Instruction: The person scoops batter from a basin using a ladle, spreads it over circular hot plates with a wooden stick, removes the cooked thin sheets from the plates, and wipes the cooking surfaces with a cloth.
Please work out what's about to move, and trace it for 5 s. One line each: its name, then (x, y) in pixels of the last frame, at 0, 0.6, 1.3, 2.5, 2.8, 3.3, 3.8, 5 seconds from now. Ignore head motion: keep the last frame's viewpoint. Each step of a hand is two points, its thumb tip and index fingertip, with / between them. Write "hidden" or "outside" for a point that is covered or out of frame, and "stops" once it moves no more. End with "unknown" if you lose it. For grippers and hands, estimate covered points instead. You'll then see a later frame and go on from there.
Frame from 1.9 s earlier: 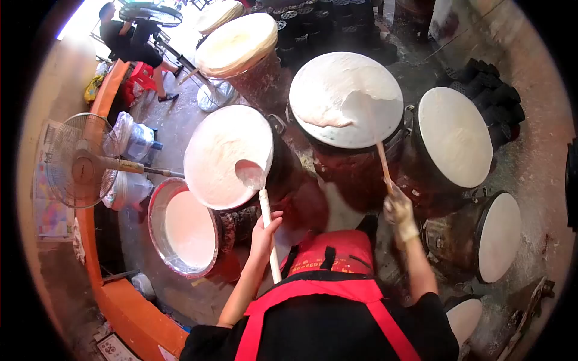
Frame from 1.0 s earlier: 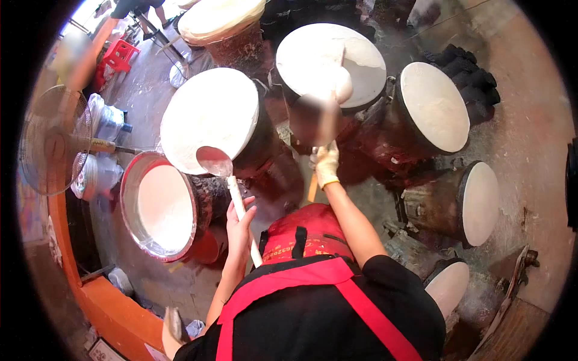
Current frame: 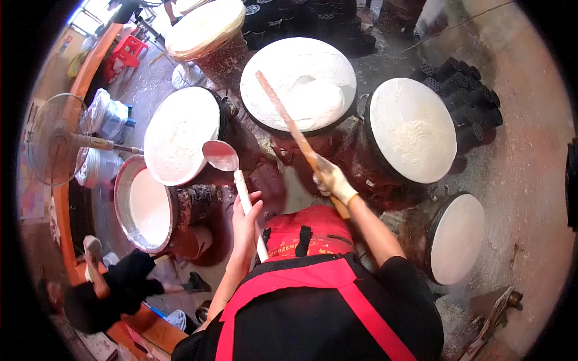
metal ladle with white handle: (242, 190) (239, 180) (243, 178) (202, 213) (157, 264) (116, 255) (95, 200) (161, 125)
long flat wooden stick: (301, 142) (343, 133) (327, 114) (251, 121) (154, 192) (119, 170) outside (210, 122)
thin round cooked sheet: (182, 135) (182, 135) (182, 135) (182, 135) (182, 135) (157, 139) outside (153, 35)
left hand: (260, 203)/(255, 194) (248, 191)/(252, 192) (249, 183)/(249, 188) (206, 214)/(209, 214) (159, 263)/(163, 262) (117, 256)/(120, 252) (93, 201)/(95, 197) (164, 136)/(163, 134)
right hand: (322, 168)/(317, 155) (338, 137)/(343, 125) (329, 128)/(329, 119) (265, 159)/(268, 140) (180, 187)/(175, 177) (137, 152)/(140, 147) outside (225, 177)/(219, 155)

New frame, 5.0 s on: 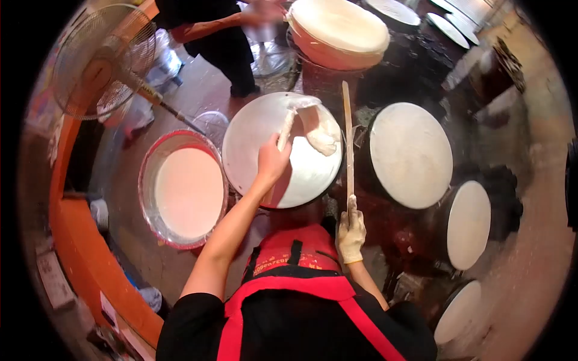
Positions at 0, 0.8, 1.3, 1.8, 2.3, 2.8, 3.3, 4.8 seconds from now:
metal ladle with white handle: (287, 128) (202, 238) (211, 257) (240, 275) (253, 288) (254, 295) (214, 271) (194, 300)
long flat wooden stick: (350, 158) (288, 175) (289, 175) (304, 158) (289, 153) (297, 184) (291, 223) (242, 213)
left hand: (288, 144)/(283, 139) (205, 235)/(206, 243) (221, 256)/(222, 261) (249, 271)/(252, 267) (262, 282)/(262, 277) (263, 290)/(266, 285) (223, 275)/(228, 270) (202, 304)/(207, 300)
right hand: (345, 214)/(354, 196) (291, 184)/(284, 181) (291, 186)/(294, 173) (318, 170)/(314, 160) (326, 164)/(313, 155) (342, 190)/(330, 184) (321, 258)/(319, 245) (239, 229)/(243, 217)

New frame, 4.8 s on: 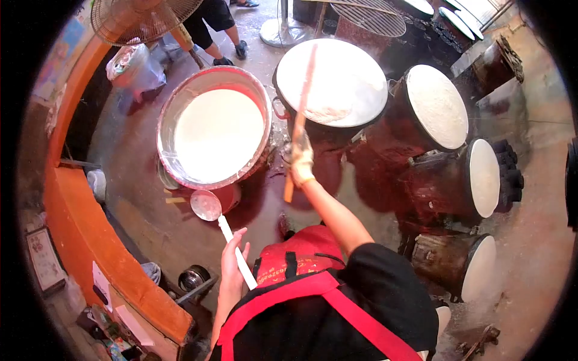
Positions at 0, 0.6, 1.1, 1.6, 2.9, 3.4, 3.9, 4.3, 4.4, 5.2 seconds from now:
metal ladle with white handle: (227, 231) (267, 200) (318, 183) (310, 164) (338, 115) (274, 164) (437, 193) (476, 216) (478, 213) (484, 146)
long flat wooden stick: (301, 122) (358, 133) (391, 116) (381, 116) (353, 115) (382, 120) (453, 217) (501, 223) (507, 215) (512, 170)
left hand: (238, 235)/(244, 231) (281, 203)/(286, 199) (330, 185)/(333, 182) (324, 173)/(322, 172) (343, 111)/(346, 114) (274, 165)/(275, 169) (433, 192)/(436, 199) (475, 214)/(476, 220) (478, 210)/(478, 215) (484, 147)/(484, 150)
right hand: (296, 138)/(300, 129) (369, 158)/(363, 152) (404, 134)/(396, 138) (378, 123)/(377, 114) (374, 151)/(370, 140) (363, 156)/(367, 146) (434, 233)/(437, 233) (487, 240)/(485, 240) (493, 232)/(491, 233) (509, 190)/(509, 192)

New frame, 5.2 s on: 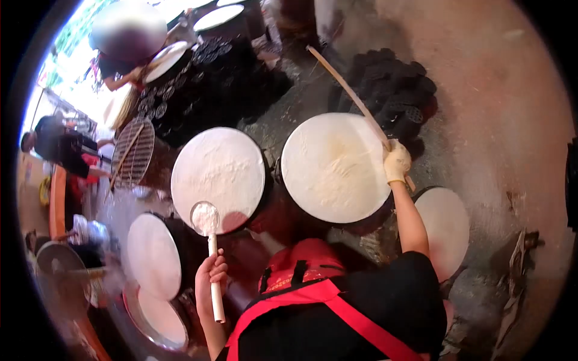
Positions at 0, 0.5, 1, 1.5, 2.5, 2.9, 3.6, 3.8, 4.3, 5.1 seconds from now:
metal ladle with white handle: (213, 252) (177, 281) (133, 303) (135, 326) (158, 320) (126, 332) outside (142, 360) (222, 334) (385, 179)
long flat wooden stick: (366, 113) (188, 113) (99, 140) (120, 202) (151, 316) (138, 322) (129, 339) (153, 316) (313, 289) (394, 214)
thin round cooked sheet: (336, 167) (263, 158) (147, 114) (130, 156) stops
left hand: (212, 255)/(219, 252) (178, 284)/(182, 280) (136, 304)/(137, 301) (135, 327)/(136, 323) (155, 320)/(157, 317) (124, 332)/(125, 330) (123, 359)/(127, 360) (139, 358)/(145, 359) (218, 342)/(225, 334) (393, 188)/(381, 184)
right hand: (386, 145)/(389, 145) (273, 133)/(261, 109) (104, 116)/(105, 115) (125, 184)/(124, 183) (163, 316)/(154, 313) (159, 320)/(146, 318) (155, 338)/(140, 332) (193, 333)/(185, 326) (340, 338)/(345, 317) (389, 230)/(390, 220)

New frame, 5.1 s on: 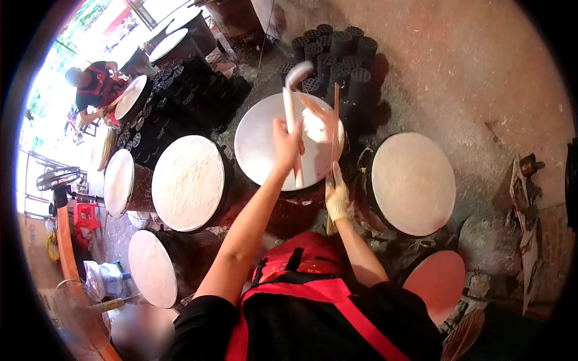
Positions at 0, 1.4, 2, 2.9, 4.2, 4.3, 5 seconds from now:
metal ladle with white handle: (291, 117) (204, 235) (239, 244) (242, 257) (194, 283) (196, 282) (240, 261)
long flat wooden stick: (334, 155) (298, 143) (295, 136) (307, 151) (277, 203) (275, 199) (314, 197)
left hand: (300, 121)/(291, 124) (217, 239)/(225, 242) (251, 244)/(259, 244) (259, 257)/(263, 255) (201, 288)/(209, 290) (204, 287)/(211, 289) (240, 267)/(256, 272)
right hand: (333, 171)/(334, 163) (306, 161)/(304, 157) (312, 150)/(306, 143) (336, 154)/(325, 150) (273, 208)/(275, 202) (269, 206)/(269, 201) (321, 209)/(319, 199)

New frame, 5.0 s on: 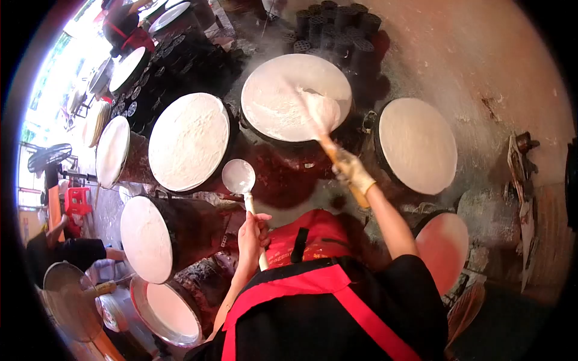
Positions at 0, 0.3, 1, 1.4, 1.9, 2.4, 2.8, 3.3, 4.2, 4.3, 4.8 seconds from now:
metal ladle with white handle: (249, 206) (262, 201) (258, 195) (264, 175) (276, 146) (232, 203) (286, 252) (320, 312) (403, 344) (408, 342) (459, 294)
long flat wooden stick: (327, 143) (320, 111) (325, 127) (321, 130) (305, 144) (315, 181) (387, 262) (430, 332) (450, 326) (457, 327) (504, 348)
thin round cooked sheet: (405, 338) (405, 338) (405, 338) (405, 338) (405, 338) (405, 338) (405, 338) (405, 338) (405, 338) (403, 336) (493, 345)
left hand: (250, 212)/(267, 219) (256, 206)/(269, 206) (264, 202)/(266, 207) (269, 177)/(271, 182) (287, 140)/(288, 143) (241, 204)/(235, 208) (286, 255)/(287, 258) (333, 308)/(338, 313) (403, 344)/(400, 346) (408, 342)/(405, 344) (459, 297)/(455, 299)
right hand: (335, 153)/(331, 146) (324, 124)/(325, 113) (331, 139)/(330, 128) (341, 156)/(336, 144) (321, 166)/(316, 151) (308, 221)/(322, 204) (356, 306)/(372, 305) (403, 355)/(407, 354) (421, 346)/(423, 345) (424, 348)/(426, 347) (496, 352)/(498, 352)

